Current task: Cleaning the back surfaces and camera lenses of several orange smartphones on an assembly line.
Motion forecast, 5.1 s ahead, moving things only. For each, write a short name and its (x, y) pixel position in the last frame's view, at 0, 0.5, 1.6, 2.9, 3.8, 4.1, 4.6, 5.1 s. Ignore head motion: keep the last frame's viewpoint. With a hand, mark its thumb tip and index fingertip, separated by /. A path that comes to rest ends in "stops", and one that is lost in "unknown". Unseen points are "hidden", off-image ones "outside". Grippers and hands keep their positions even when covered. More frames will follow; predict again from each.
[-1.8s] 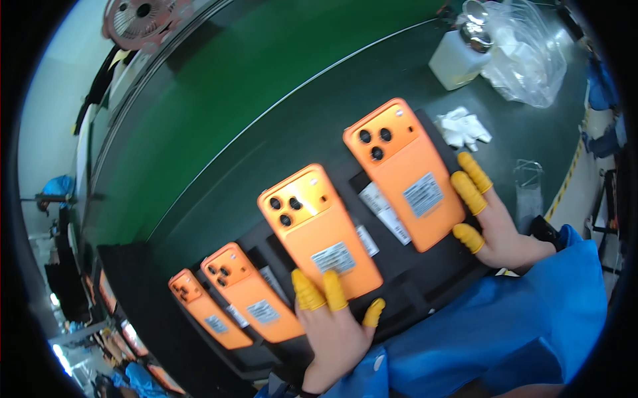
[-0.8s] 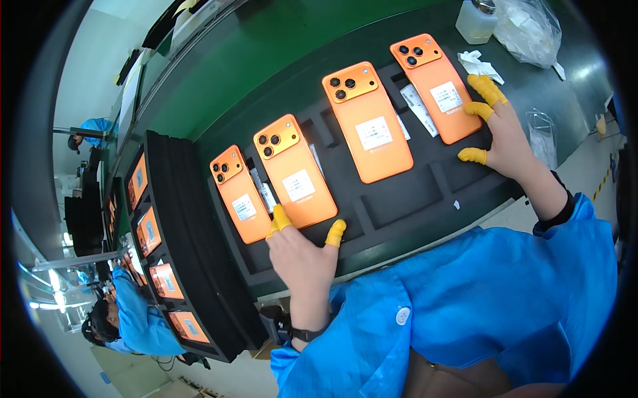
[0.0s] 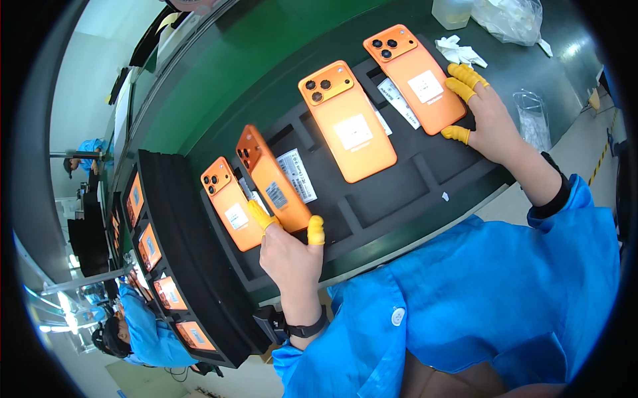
left hand: (318, 219)/(280, 230) (315, 219)/(283, 233) (337, 223)/(282, 227) (333, 223)/(281, 229) (336, 217)/(290, 226) (342, 225)/(287, 223) (342, 235)/(279, 219) (321, 230)/(269, 216)
right hand: (451, 127)/(451, 80) (454, 127)/(453, 79) (461, 136)/(456, 85) (461, 142)/(459, 86) (506, 62)/(505, 36) (501, 64)/(499, 46) (498, 59)/(496, 40) (460, 62)/(453, 44)

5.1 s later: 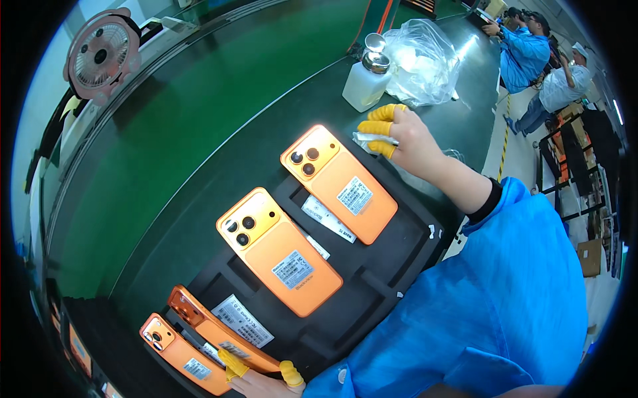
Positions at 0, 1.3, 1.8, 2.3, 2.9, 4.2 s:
orange smartphone: (223, 335) (225, 326) (225, 325) (225, 324) (230, 320) (237, 318)
small white cleaning wipe: (371, 140) (185, 306) (208, 325) (192, 311) hidden (181, 284)
left hand: (285, 357)/(226, 357) (296, 348)/(244, 355) (299, 348)/(244, 354) (297, 348)/(250, 357) (305, 342)/(239, 343) (307, 344)/(243, 344)
right hand: (372, 147)/(363, 129) (212, 291)/(193, 282) (231, 312)/(230, 308) (212, 299)/(198, 293) (225, 315)/(225, 310) (194, 272)/(188, 267)

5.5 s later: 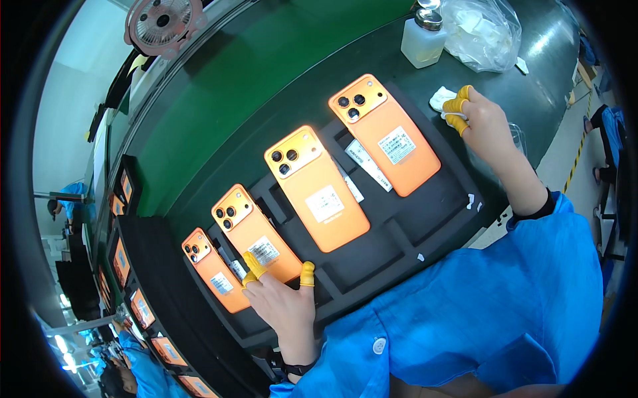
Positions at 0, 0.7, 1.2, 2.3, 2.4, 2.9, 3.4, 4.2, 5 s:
orange smartphone: (386, 135) (386, 135) (386, 135) (396, 116) (394, 116) (392, 120) (385, 132) (389, 124) (376, 133)
left hand: (310, 268)/(254, 270) (329, 266)/(295, 246) (340, 256)/(304, 231) (362, 227)/(319, 225) (362, 232)/(318, 228) (363, 230)/(308, 219) (351, 232)/(302, 211) (354, 235)/(346, 225) (358, 232)/(316, 237)
right hand: (458, 118)/(462, 115) (431, 143)/(428, 112) (420, 196)/(419, 125) (421, 179)/(423, 131) (421, 178)/(422, 132) (420, 182)/(420, 135) (415, 184)/(414, 138) (418, 182)/(420, 136) (405, 188)/(419, 152)

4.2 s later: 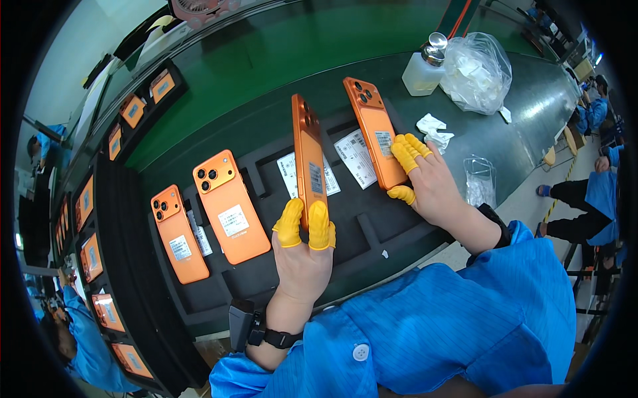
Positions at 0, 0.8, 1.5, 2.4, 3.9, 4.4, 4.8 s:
orange smartphone: (178, 235) (178, 235) (178, 235) (178, 235) (162, 235) (178, 232) (176, 235)
orange smartphone: (310, 162) (297, 172) (294, 169) (298, 174) stops
orange smartphone: (376, 133) (362, 141) stops
left hand: (323, 225)/(323, 202) (325, 227)/(285, 221) (323, 224)/(284, 225) (326, 230)/(278, 211) (186, 270)/(177, 265) (214, 263)/(179, 258) (266, 256)/(227, 244)
right hand: (390, 191)/(400, 150) (377, 196)/(395, 168) (374, 185)/(392, 153) (393, 173)/(408, 139) (277, 269)/(270, 232) (274, 268)/(268, 231) (282, 264)/(273, 233)

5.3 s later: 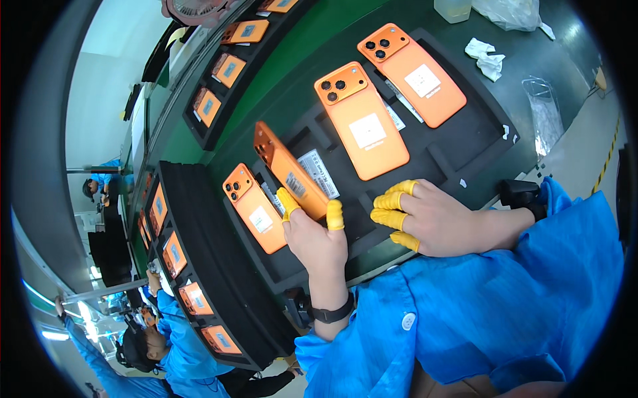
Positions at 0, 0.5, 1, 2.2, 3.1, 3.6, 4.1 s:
orange smartphone: (293, 173) (287, 174) (306, 171) stops
left hand: (339, 200)/(305, 210) (331, 204)/(304, 209) (304, 187)/(280, 186) (263, 211)/(250, 204) (257, 226)/(251, 220) (231, 221)/(236, 208) (230, 220)/(236, 207)
right hand: (395, 238)/(378, 215) (400, 235)/(389, 216) (398, 233)/(394, 215) (400, 230)/(381, 210) (397, 228)/(391, 209) stops

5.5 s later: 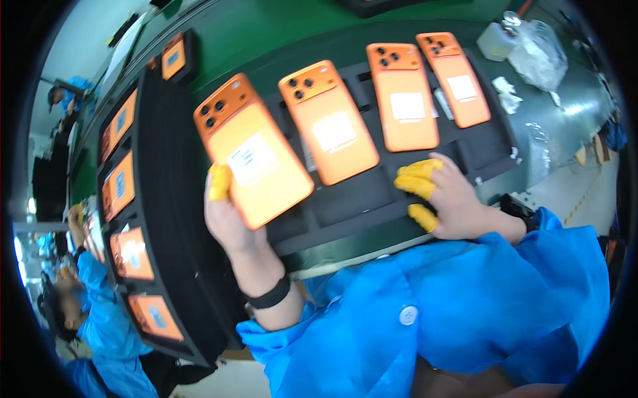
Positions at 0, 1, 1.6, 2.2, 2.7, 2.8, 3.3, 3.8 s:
orange smartphone: (253, 151) (235, 162) (250, 161) (274, 195) (282, 198) stops
small white cleaning wipe: (502, 86) (508, 37) (498, 13) (342, 230) (312, 220) (315, 224) (314, 251) (334, 228)
left hand: (215, 171)/(229, 153) (209, 178)/(217, 165) (220, 177)/(229, 162) (242, 205)/(253, 189) (251, 203)/(260, 192) stops
right hand: (413, 209)/(400, 183) (509, 38)/(516, 37) (502, 13)/(502, 7) (365, 231)/(358, 225) (327, 223)/(319, 212) (327, 228)/(317, 216) (331, 252)/(321, 244) (352, 242)/(338, 233)

